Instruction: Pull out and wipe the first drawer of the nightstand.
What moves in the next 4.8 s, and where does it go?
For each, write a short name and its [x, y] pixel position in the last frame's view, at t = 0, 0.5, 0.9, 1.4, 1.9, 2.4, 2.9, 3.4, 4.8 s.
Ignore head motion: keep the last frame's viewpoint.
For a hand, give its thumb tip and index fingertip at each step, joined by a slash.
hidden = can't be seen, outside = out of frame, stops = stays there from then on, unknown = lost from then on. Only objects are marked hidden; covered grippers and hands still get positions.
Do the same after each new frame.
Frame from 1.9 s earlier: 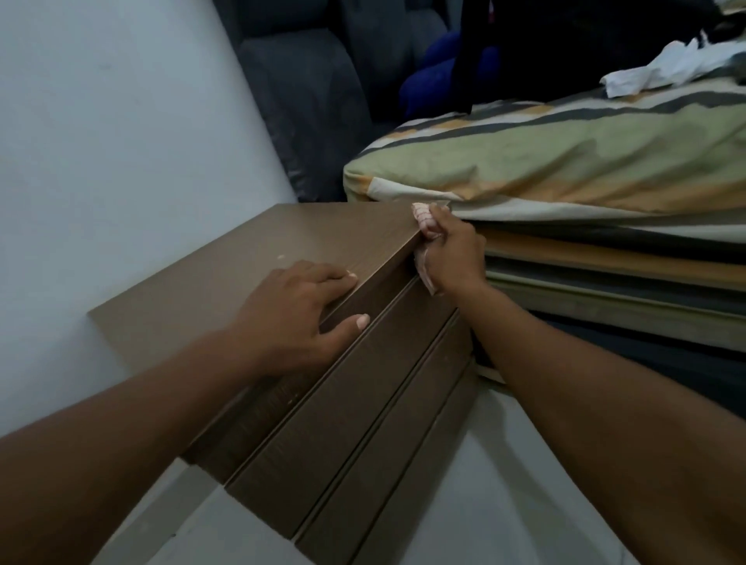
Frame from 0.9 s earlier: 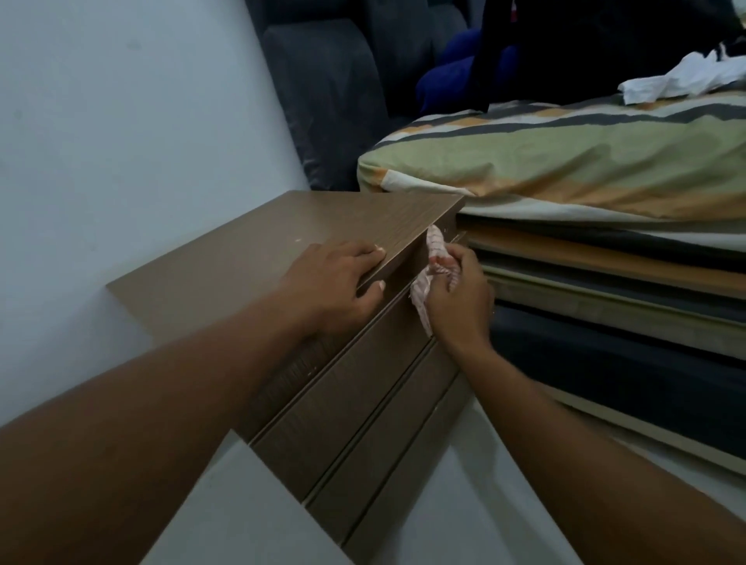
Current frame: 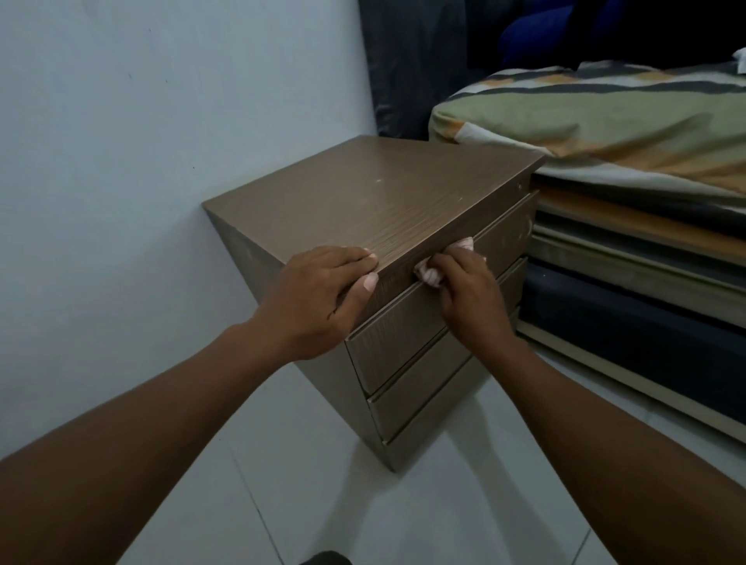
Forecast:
pink and white checked cloth: [437, 266] [452, 250] [508, 209] [521, 198] [517, 200] [483, 277] [424, 329] [415, 315] [430, 278]
brown wooden drawer: [441, 297] [441, 297] [441, 297] [441, 297] [441, 297] [441, 297] [441, 297] [441, 297] [466, 280]
left hand: [370, 276]/[374, 265] [431, 230]/[428, 230] [480, 236]/[477, 194] [483, 242]/[480, 191] [483, 243]/[478, 192] [446, 267]/[449, 215] [378, 372]/[394, 317] [388, 364]/[381, 316] [435, 355]/[384, 287]
right hand: [443, 280]/[435, 264] [458, 275]/[448, 254] [510, 223]/[501, 209] [529, 206]/[518, 198] [518, 210]/[512, 196] [489, 265]/[483, 248] [429, 326]/[431, 294] [421, 335]/[420, 301] [451, 307]/[429, 275]

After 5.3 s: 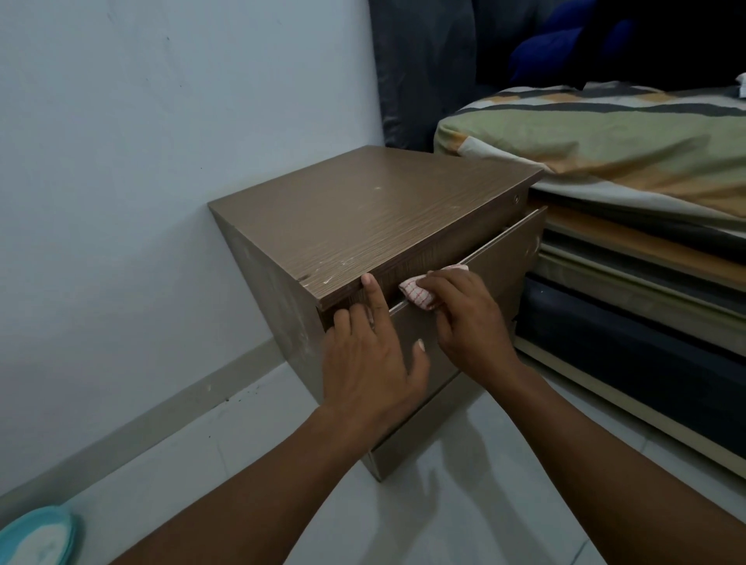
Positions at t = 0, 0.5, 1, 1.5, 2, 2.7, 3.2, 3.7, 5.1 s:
pink and white checked cloth: [424, 288] [460, 308] [451, 342] [422, 357] [515, 281] [558, 237] [573, 268] [586, 234] hidden
brown wooden drawer: [455, 301] [489, 323] [506, 315] [516, 308] [501, 323] [493, 323] [517, 297] [513, 300] [476, 302]
left hand: [416, 338]/[357, 277] [443, 362]/[400, 303] [417, 391]/[408, 338] [400, 389]/[390, 342] [480, 340]/[476, 303] [522, 300]/[531, 268] [548, 286]/[546, 263] [540, 291]/[537, 262] [511, 305]/[491, 263]
right hand: [442, 311]/[424, 283] [480, 327]/[461, 302] [461, 357]/[443, 320] [427, 380]/[406, 352] [518, 267]/[502, 271] [570, 230]/[558, 225] [579, 267]/[585, 259] [583, 242]/[596, 229] unknown

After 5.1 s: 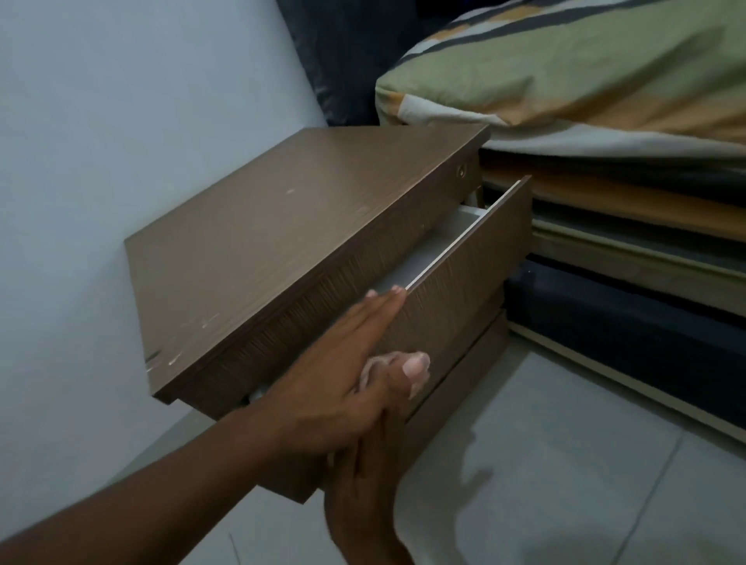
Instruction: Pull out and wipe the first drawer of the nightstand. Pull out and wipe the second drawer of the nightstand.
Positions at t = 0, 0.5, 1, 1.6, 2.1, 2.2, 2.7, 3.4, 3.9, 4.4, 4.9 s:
pink and white checked cloth: hidden hidden [350, 388] [336, 384] [410, 293] [424, 279] [482, 216] [414, 360] [383, 397] [385, 402] [376, 418]
brown wooden drawer: [420, 320] [407, 343] [375, 355] [366, 343] [375, 316] stops
brown wooden drawer: [449, 355] [449, 355] [449, 355] [449, 355] [449, 355] [449, 355] [449, 355] [449, 355] [449, 355] [406, 377] [438, 380]
left hand: [418, 360]/[405, 287] [396, 350]/[403, 297] [272, 485]/[304, 377] [282, 487]/[289, 362] [337, 440]/[328, 325] [352, 424]/[344, 312] [415, 366]/[408, 266] [348, 407]/[372, 336] [349, 509]/[334, 437] [355, 498]/[300, 415] [357, 505]/[319, 420]

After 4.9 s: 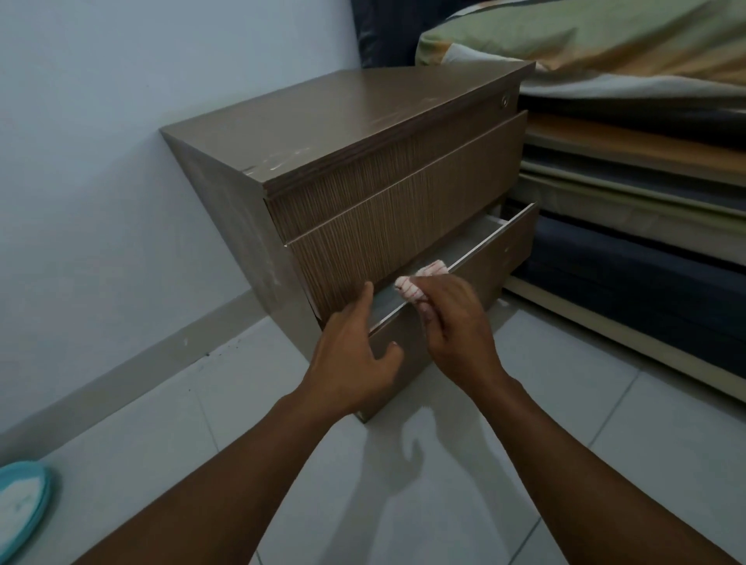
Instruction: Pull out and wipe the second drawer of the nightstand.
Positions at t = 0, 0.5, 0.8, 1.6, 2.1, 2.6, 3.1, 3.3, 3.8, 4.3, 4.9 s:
pink and white checked cloth: [418, 282] [399, 307] [416, 293] [508, 224] [497, 271] [512, 243] [514, 249] [531, 244] [530, 244] [444, 333] [403, 363]
brown wooden drawer: [449, 297] [446, 305] [453, 299] [454, 292] [493, 262] [506, 253] [509, 251] [507, 251] [494, 258] [477, 272] [451, 297]
left hand: [400, 343]/[367, 278] [369, 365]/[365, 314] [387, 350]/[372, 306] [465, 284]/[453, 245] [487, 293]/[477, 240] [503, 278]/[493, 234] [508, 278]/[495, 236] [505, 280]/[494, 234] [504, 280]/[488, 237] [468, 279]/[459, 254] [417, 318]/[410, 287]
right hand: [422, 301]/[409, 281] [389, 336]/[382, 316] [406, 316]/[400, 299] [507, 228]/[496, 222] [478, 279]/[502, 259] [491, 257]/[512, 232] [497, 251]/[515, 236] [527, 245]/[541, 236] [531, 239]/[536, 232] [405, 334]/[434, 318] [345, 380]/[375, 350]

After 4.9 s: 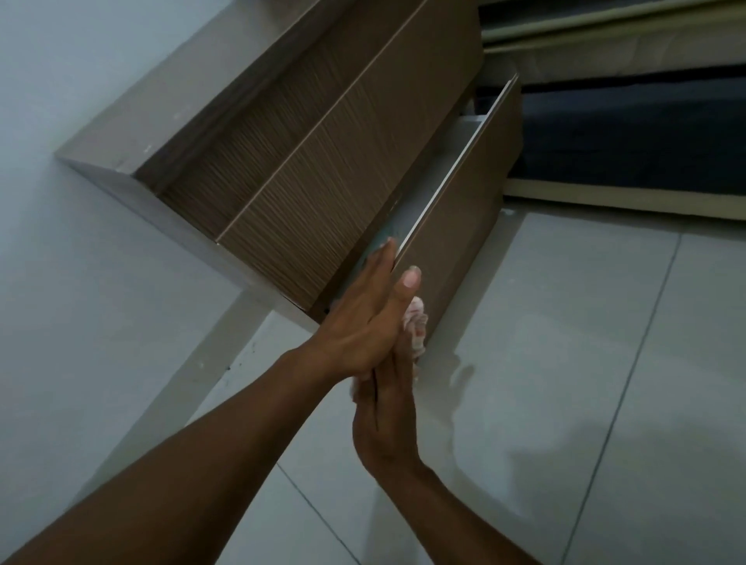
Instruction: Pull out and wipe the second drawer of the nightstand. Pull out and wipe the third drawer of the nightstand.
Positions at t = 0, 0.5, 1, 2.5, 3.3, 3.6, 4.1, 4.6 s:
pink and white checked cloth: [415, 324] [429, 257] [451, 227] [479, 249] [466, 275] [479, 288] [446, 312] [463, 270]
brown wooden drawer: [443, 233] [453, 223] [456, 207] [432, 201] [413, 225] stops
brown wooden drawer: [496, 216] [496, 216] [496, 216] [496, 216] [451, 282] [472, 299] [483, 312] [484, 304]
left hand: [410, 273]/[394, 236] [426, 296]/[400, 239] [449, 274]/[424, 211] [478, 260]/[473, 205] [460, 316]/[407, 283] [461, 327]/[427, 291] [451, 388]/[396, 337] [469, 354]/[419, 314]
right hand: [357, 365]/[379, 321] [392, 287]/[426, 240] [411, 259]/[439, 217] [491, 234]/[488, 226] [465, 271]/[462, 255] [481, 287]/[472, 266] [431, 355]/[416, 342] [462, 303]/[446, 287]

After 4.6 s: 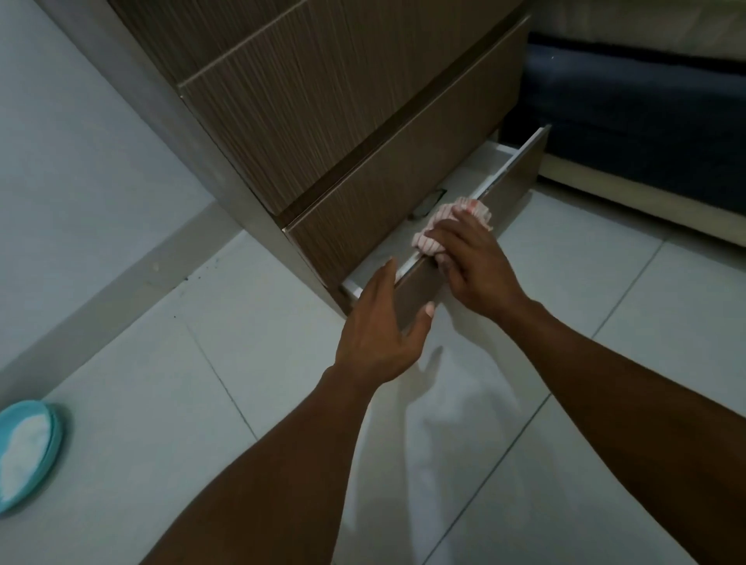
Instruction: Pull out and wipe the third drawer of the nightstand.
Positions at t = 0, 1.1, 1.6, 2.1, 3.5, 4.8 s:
pink and white checked cloth: [450, 221] [532, 130] [484, 220] [476, 230] [413, 290] [456, 227]
brown wooden drawer: [466, 239] [520, 167] [560, 151] [563, 129] [534, 142] [484, 171]
left hand: [434, 303]/[394, 255] [502, 239]/[473, 188] [486, 236]/[474, 197] [492, 234]/[472, 195] [430, 271]/[414, 238] [441, 293]/[425, 228]
right hand: [440, 255]/[428, 237] [537, 136]/[532, 125] [473, 232]/[483, 215] [426, 252]/[444, 227] [383, 314]/[400, 293] [439, 241]/[465, 217]

